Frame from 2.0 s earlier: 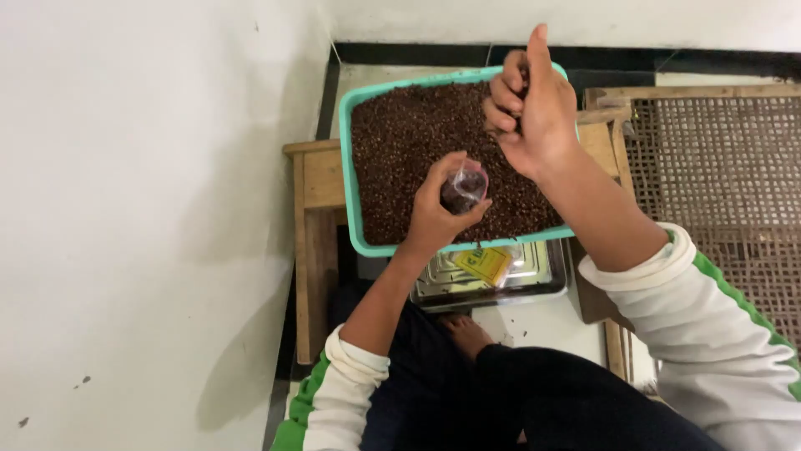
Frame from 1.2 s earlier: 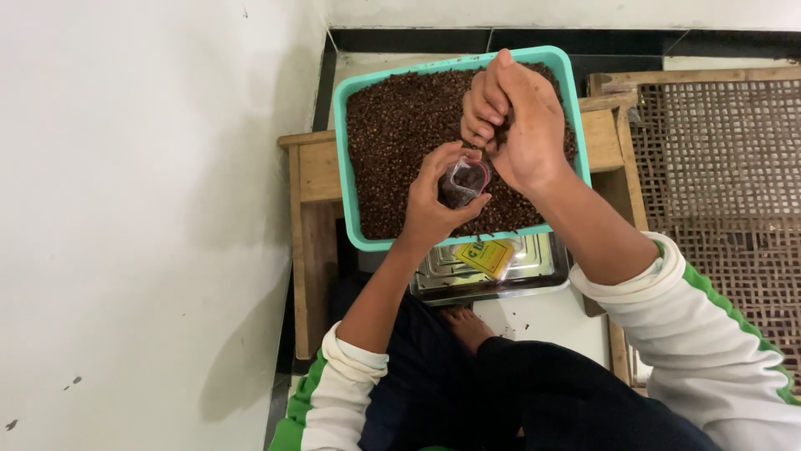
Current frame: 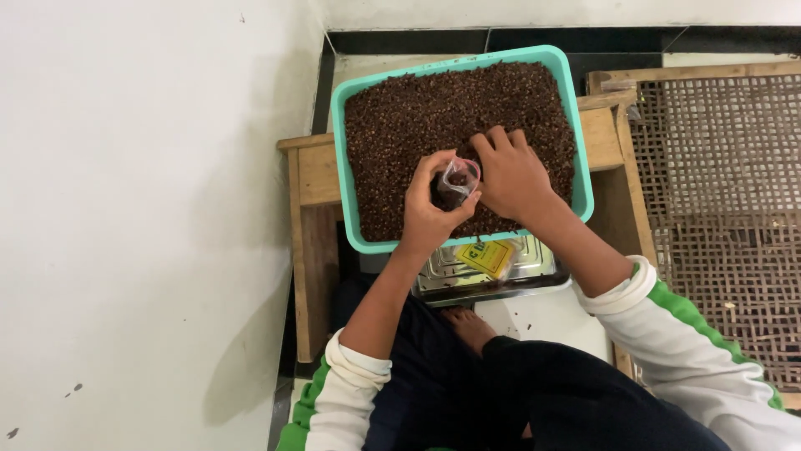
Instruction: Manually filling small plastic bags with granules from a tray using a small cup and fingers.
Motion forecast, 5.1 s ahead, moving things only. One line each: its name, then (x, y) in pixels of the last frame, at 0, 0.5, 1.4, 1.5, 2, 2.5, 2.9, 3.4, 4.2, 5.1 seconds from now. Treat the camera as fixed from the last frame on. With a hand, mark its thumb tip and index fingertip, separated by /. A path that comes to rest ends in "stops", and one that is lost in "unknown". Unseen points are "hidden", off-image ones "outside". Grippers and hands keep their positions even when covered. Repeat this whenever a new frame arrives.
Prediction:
small clear zip bag: (456, 183) (462, 179) (468, 179) (468, 179) (468, 182) (463, 179) (455, 177) (481, 169) (480, 166) (472, 187)
left hand: (479, 193)/(453, 152) (483, 186)/(460, 150) (492, 194)/(468, 151) (492, 194)/(468, 152) (492, 197)/(468, 152) (492, 193)/(458, 151) (478, 183)/(455, 145) (479, 194)/(462, 149) (455, 166)/(462, 160) (487, 196)/(490, 156)
right hand: (466, 178)/(479, 147) (515, 100)/(505, 128) (536, 44)/(515, 98) (535, 45)/(517, 98) (530, 53)/(511, 105) (487, 204)/(498, 152) (484, 180)/(488, 178) (491, 166)/(497, 160) (499, 168)/(513, 154) (493, 179)/(492, 172)

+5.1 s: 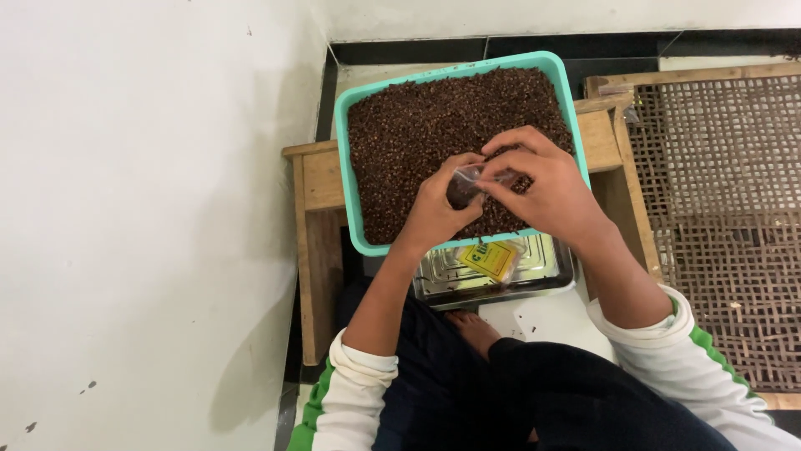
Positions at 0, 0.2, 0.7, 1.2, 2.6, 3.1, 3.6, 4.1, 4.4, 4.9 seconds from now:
small clear zip bag: (467, 187) (472, 188) (470, 184) (470, 172) (478, 172) (476, 171) stops
left hand: (482, 195)/(483, 156) (498, 205)/(486, 164) (494, 190)/(472, 151) (484, 179)/(471, 153) (499, 189)/(476, 140) stops
right hand: (487, 177)/(486, 171) (476, 192)/(474, 180) (479, 183)/(473, 170) (498, 158)/(512, 124) (526, 45)/(509, 86) (531, 47)/(510, 89) (502, 91)/(500, 119) (487, 186)/(487, 183) (473, 195)/(489, 189) (492, 175)/(500, 165)

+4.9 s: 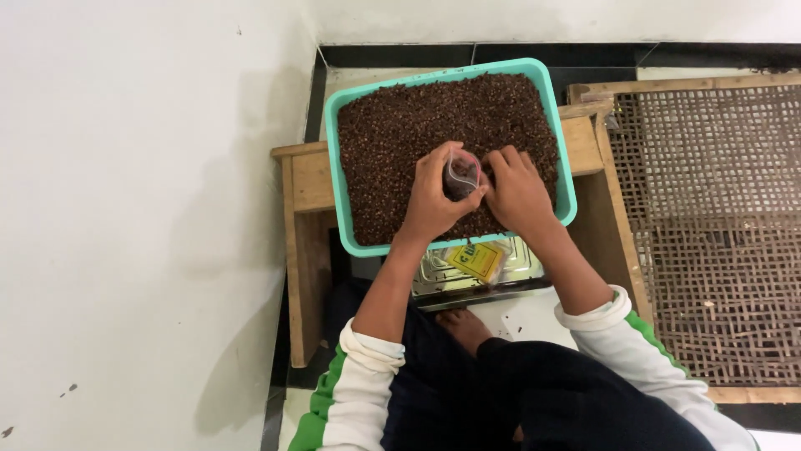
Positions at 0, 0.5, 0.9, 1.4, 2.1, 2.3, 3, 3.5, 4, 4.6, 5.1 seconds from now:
right hand: (480, 177)/(487, 167) (482, 148)/(495, 157) (525, 152)/(540, 155) (494, 175)/(509, 159) (497, 108)/(500, 148) (492, 74)/(497, 117) (489, 48)/(481, 100) (477, 69)/(488, 110) (486, 68)/(485, 104) (480, 190)/(483, 172) (484, 58)/(482, 100)

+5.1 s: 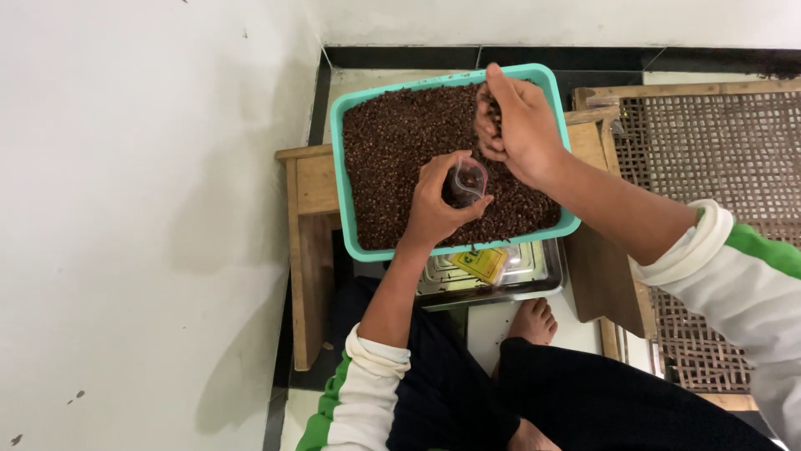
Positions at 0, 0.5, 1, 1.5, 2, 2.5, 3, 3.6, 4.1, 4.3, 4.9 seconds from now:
right hand: (491, 69)/(488, 110) (487, 60)/(476, 103) (494, 63)/(486, 109) (489, 68)/(482, 108) (482, 97)/(497, 122) (487, 192)/(487, 165) (502, 133)/(494, 152) (479, 86)/(483, 102) (479, 98)/(482, 118) (484, 126)/(472, 141) (491, 151)/(502, 170)

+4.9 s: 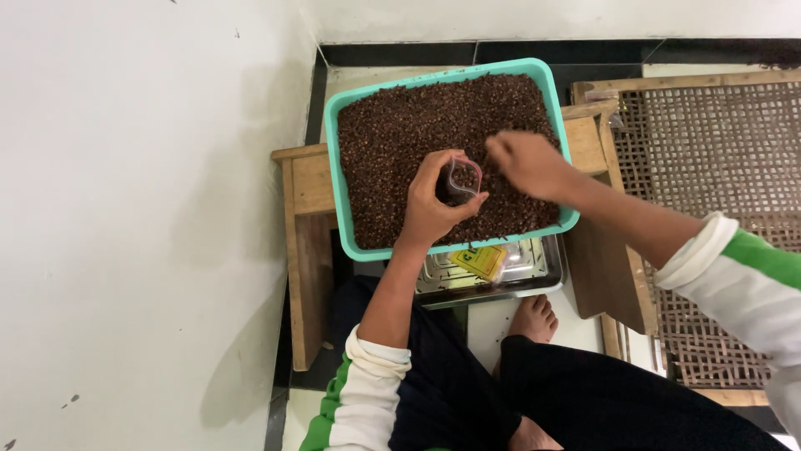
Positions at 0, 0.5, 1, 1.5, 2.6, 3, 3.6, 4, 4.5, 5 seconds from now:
small clear zip bag: (459, 182) (463, 181) (465, 181) (464, 182) (462, 182) (463, 180) (459, 179) (477, 173) (477, 181) (473, 181)
left hand: (487, 193)/(462, 152) (487, 196)/(467, 152) (490, 199)/(471, 153) (489, 196)/(470, 154) (489, 194)/(466, 150) (487, 198)/(467, 153) (491, 193)/(464, 156) (469, 170)/(471, 152) stops
right hand: (491, 147)/(502, 166) (482, 72)/(470, 108) (482, 72)/(473, 105) (477, 80)/(469, 109) (483, 126)/(479, 129) (485, 164)/(474, 158) (472, 204)/(484, 180) (494, 161)/(495, 154) (484, 172)/(479, 157) (480, 184)/(481, 168)

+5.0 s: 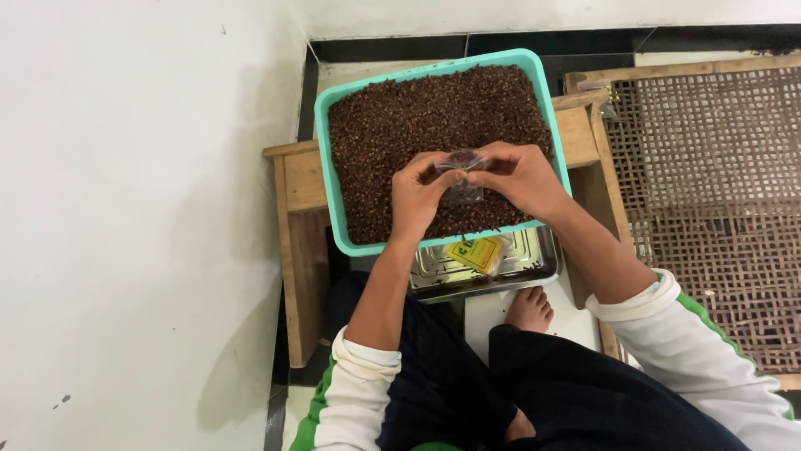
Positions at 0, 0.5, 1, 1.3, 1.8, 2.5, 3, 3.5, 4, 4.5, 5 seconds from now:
left hand: (462, 169)/(452, 156) (464, 167)/(458, 163) (456, 165)/(457, 169) (455, 155)/(464, 174) (445, 152)/(459, 161) (456, 160)/(446, 150) (463, 164)/(452, 149) (471, 170)/(458, 146) (462, 170)/(456, 152) (480, 175)/(481, 169) (478, 175)/(480, 170)
right hand: (470, 179)/(470, 164) (475, 171)/(479, 166) (477, 165)/(477, 163) (472, 154)/(468, 161) (475, 162)/(473, 156) (480, 158)/(481, 149) (490, 160)/(493, 141) (489, 148)/(490, 138) (495, 172)/(493, 163) stops

